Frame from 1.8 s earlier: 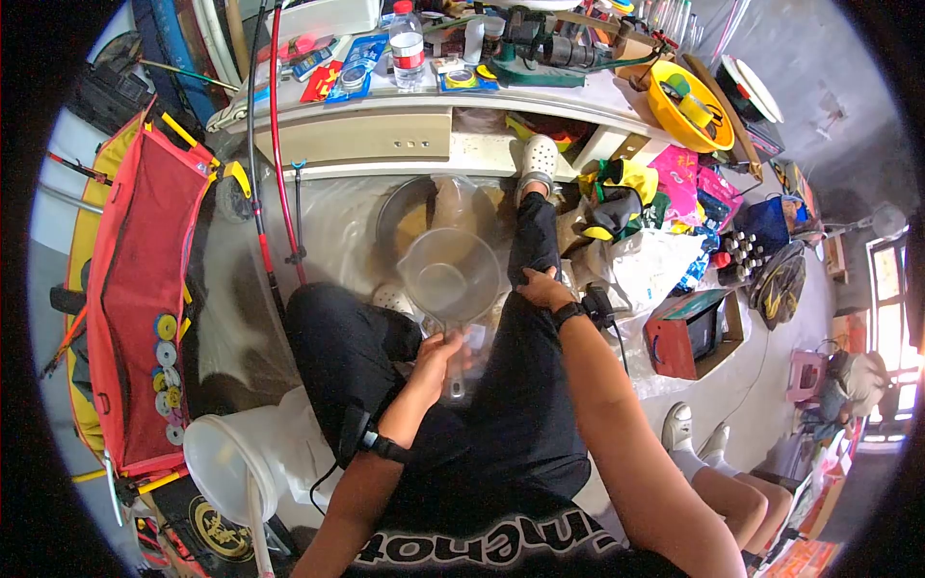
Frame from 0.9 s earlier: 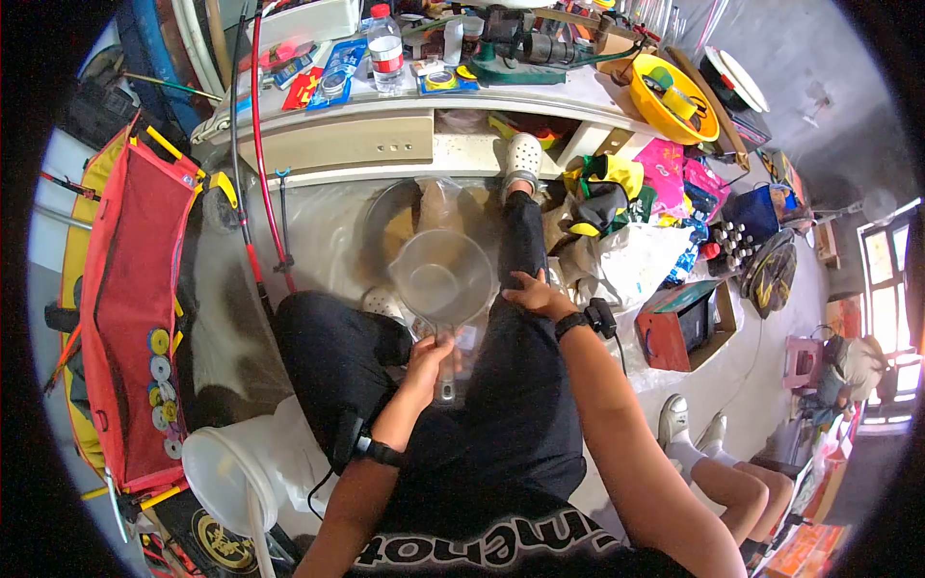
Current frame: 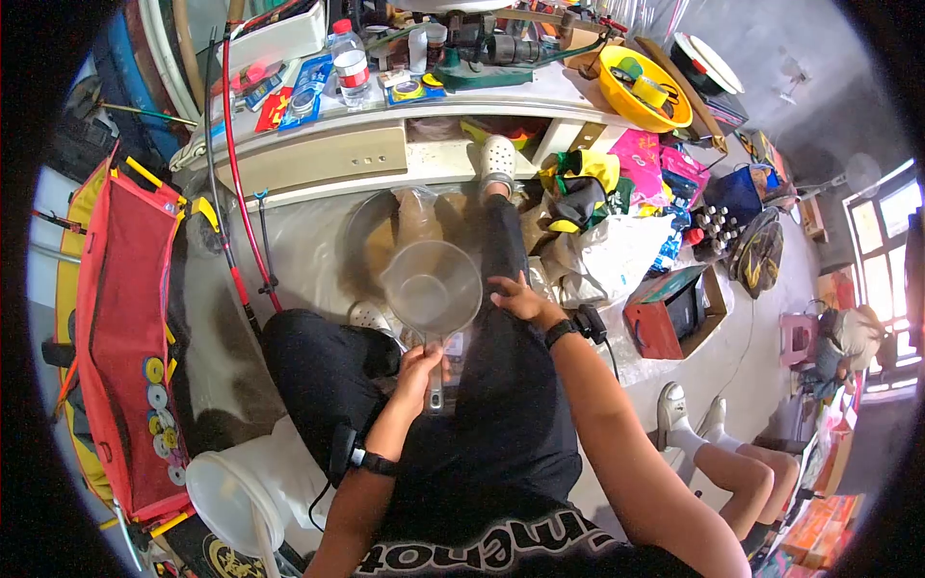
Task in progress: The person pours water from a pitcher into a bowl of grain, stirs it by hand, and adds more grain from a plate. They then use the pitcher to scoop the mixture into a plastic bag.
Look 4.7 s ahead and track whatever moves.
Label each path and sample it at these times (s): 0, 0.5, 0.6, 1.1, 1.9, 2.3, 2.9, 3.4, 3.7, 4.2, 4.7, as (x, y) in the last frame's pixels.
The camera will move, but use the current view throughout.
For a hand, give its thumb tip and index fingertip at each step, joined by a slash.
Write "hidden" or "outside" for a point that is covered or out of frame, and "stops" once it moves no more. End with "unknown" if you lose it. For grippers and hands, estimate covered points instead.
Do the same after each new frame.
clear plastic measuring pitcher: (432, 290) (431, 292) (433, 295) (436, 293) (434, 296) (436, 297) (454, 299) (461, 303) (450, 299) (437, 297) (440, 296)
left hand: (438, 348)/(450, 343) (439, 350)/(450, 345) (441, 352)/(450, 348) (446, 355)/(452, 352) (447, 355)/(451, 351) (456, 362)/(450, 360) (455, 376)/(444, 367) (464, 370)/(452, 354) (447, 373)/(437, 358) (441, 372)/(428, 357) (439, 371)/(427, 359)

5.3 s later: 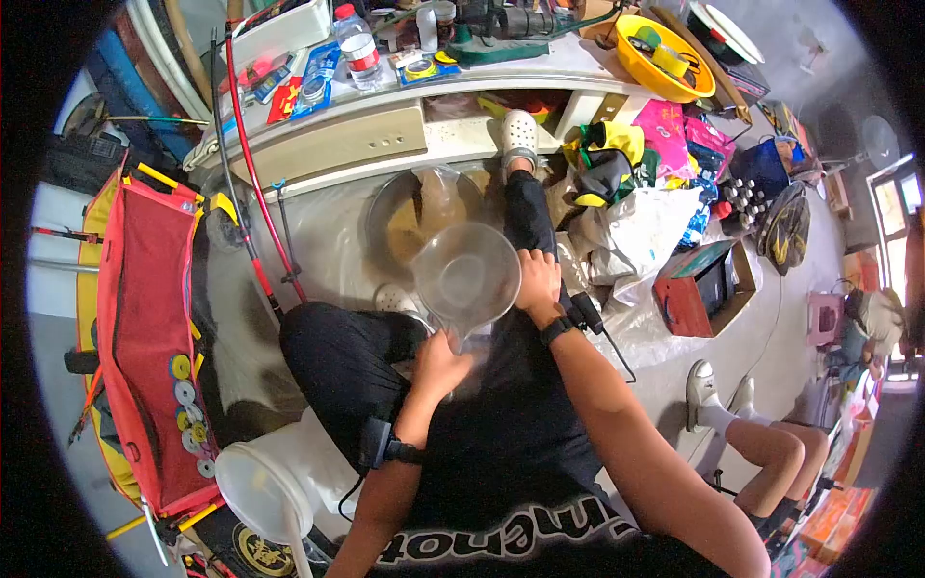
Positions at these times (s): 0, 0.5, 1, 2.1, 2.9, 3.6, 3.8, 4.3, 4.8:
clear plastic measuring pitcher: (467, 277) (465, 278) (465, 278) (485, 268) (433, 252) (429, 248) (430, 244) (431, 242) (454, 245)
white enamel plate: outside outside outside outside outside outside outside outside (536, 92)
left hand: (466, 354)/(452, 343) (466, 353)/(452, 342) (466, 356)/(452, 345) (482, 352)/(471, 333) (462, 327)/(458, 325) (457, 319)/(452, 321) (456, 315)/(453, 317) (453, 314)/(452, 317) (467, 345)/(461, 334)
right hand: (510, 272)/(520, 263) (503, 286)/(511, 275) (506, 281)/(513, 270) (527, 263)/(520, 246) outside outside outside outside (637, 132)/(605, 131)

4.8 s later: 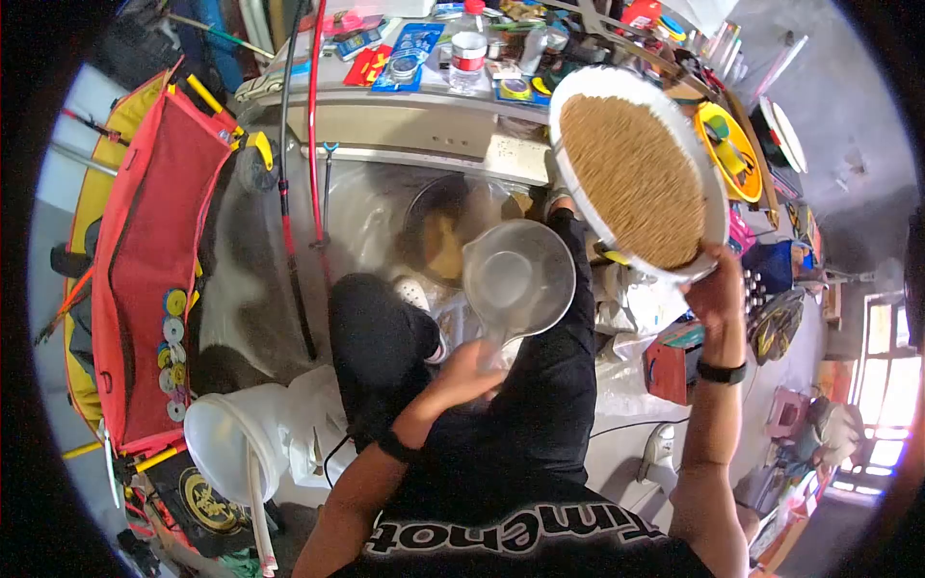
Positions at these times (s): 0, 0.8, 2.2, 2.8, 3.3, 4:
clear plastic measuring pitcher: (517, 279) (476, 305) (471, 293) (471, 292) (473, 292) hidden
white enamel plate: (637, 173) (592, 282) (581, 275) (583, 261) (586, 256) (591, 250)
left hand: (506, 373)/(500, 360) (419, 379)/(414, 356) (415, 337)/(412, 320) (418, 331)/(417, 315) (421, 330)/(418, 314) unknown
right hand: (708, 246)/(682, 232) (644, 353)/(635, 327) (629, 339)/(630, 316) (632, 331)/(639, 306) (635, 325)/(643, 301) (637, 325)/(645, 303)

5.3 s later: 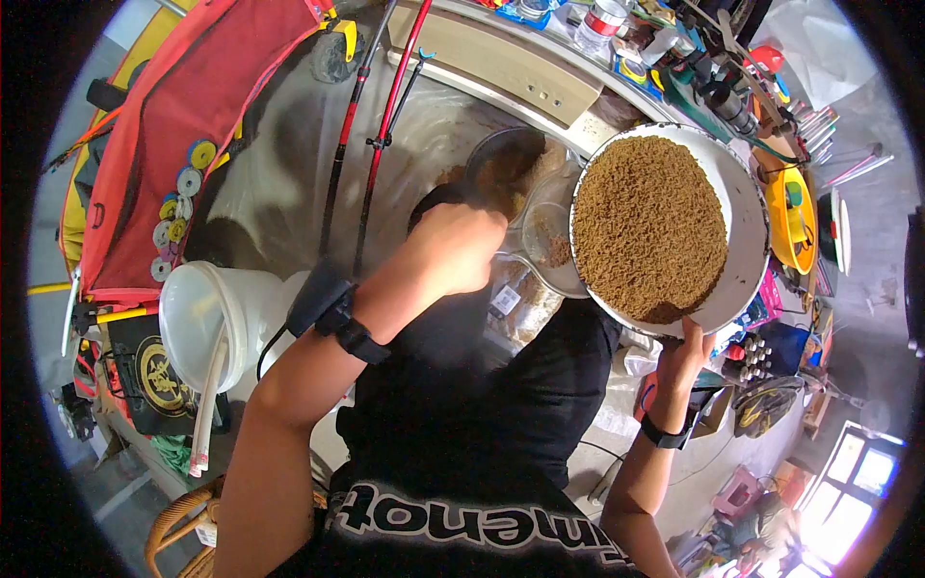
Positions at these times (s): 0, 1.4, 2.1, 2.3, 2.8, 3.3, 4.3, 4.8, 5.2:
white enamel plate: (669, 230) (667, 204) (663, 214) (662, 214) (660, 207) (661, 200) (656, 194) stops
right hand: (681, 323)/(690, 310) (677, 280)/(685, 268) (665, 277)/(676, 271) (662, 277)/(678, 270) (660, 273)/(675, 265) (662, 265)/(677, 259) (654, 258)/(668, 249) stops

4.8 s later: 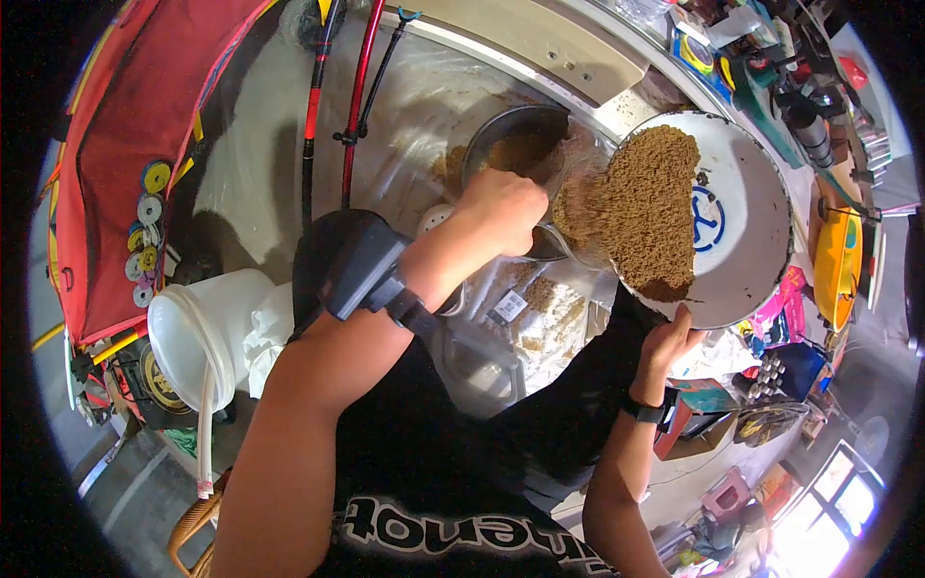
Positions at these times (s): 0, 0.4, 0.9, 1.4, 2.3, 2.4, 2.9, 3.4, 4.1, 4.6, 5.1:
white enamel plate: (698, 220) (699, 218) (697, 217) (696, 214) (699, 209) (699, 208) (694, 206) (692, 204) (683, 204) (663, 210) (716, 221)

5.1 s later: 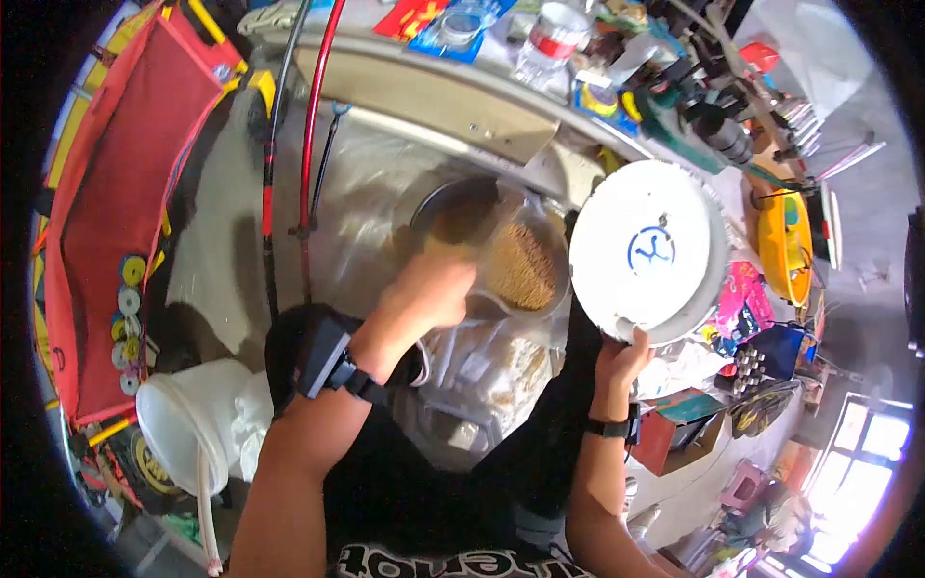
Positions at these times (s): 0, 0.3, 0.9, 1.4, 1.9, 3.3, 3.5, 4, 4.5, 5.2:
clear plastic measuring pitcher: (519, 264) (527, 263) (523, 266) (522, 267) (527, 274) (543, 341) (546, 326) (614, 307) (660, 298) (744, 347)
white enamel plate: (649, 253) (703, 249) (772, 59) (747, 47) (728, 40) hidden hidden hidden hidden hidden
left hand: (455, 295)/(459, 283) (453, 297)/(457, 282) (449, 300)/(455, 283) (449, 299)/(456, 283) (451, 300)/(457, 285) (443, 357)/(450, 340) (444, 350)/(450, 331) (518, 342)/(514, 320) (579, 347)/(584, 322) (506, 361)/(524, 335)
right hand: (642, 326)/(647, 313) (687, 330)/(684, 308) (821, 141)/(802, 122) (801, 100)/(771, 93) (809, 125)/(772, 114) (720, 575)/(743, 540) (542, 476)/(562, 452) (550, 376)/(549, 369) (596, 324)/(583, 326) (711, 386)/(707, 363)

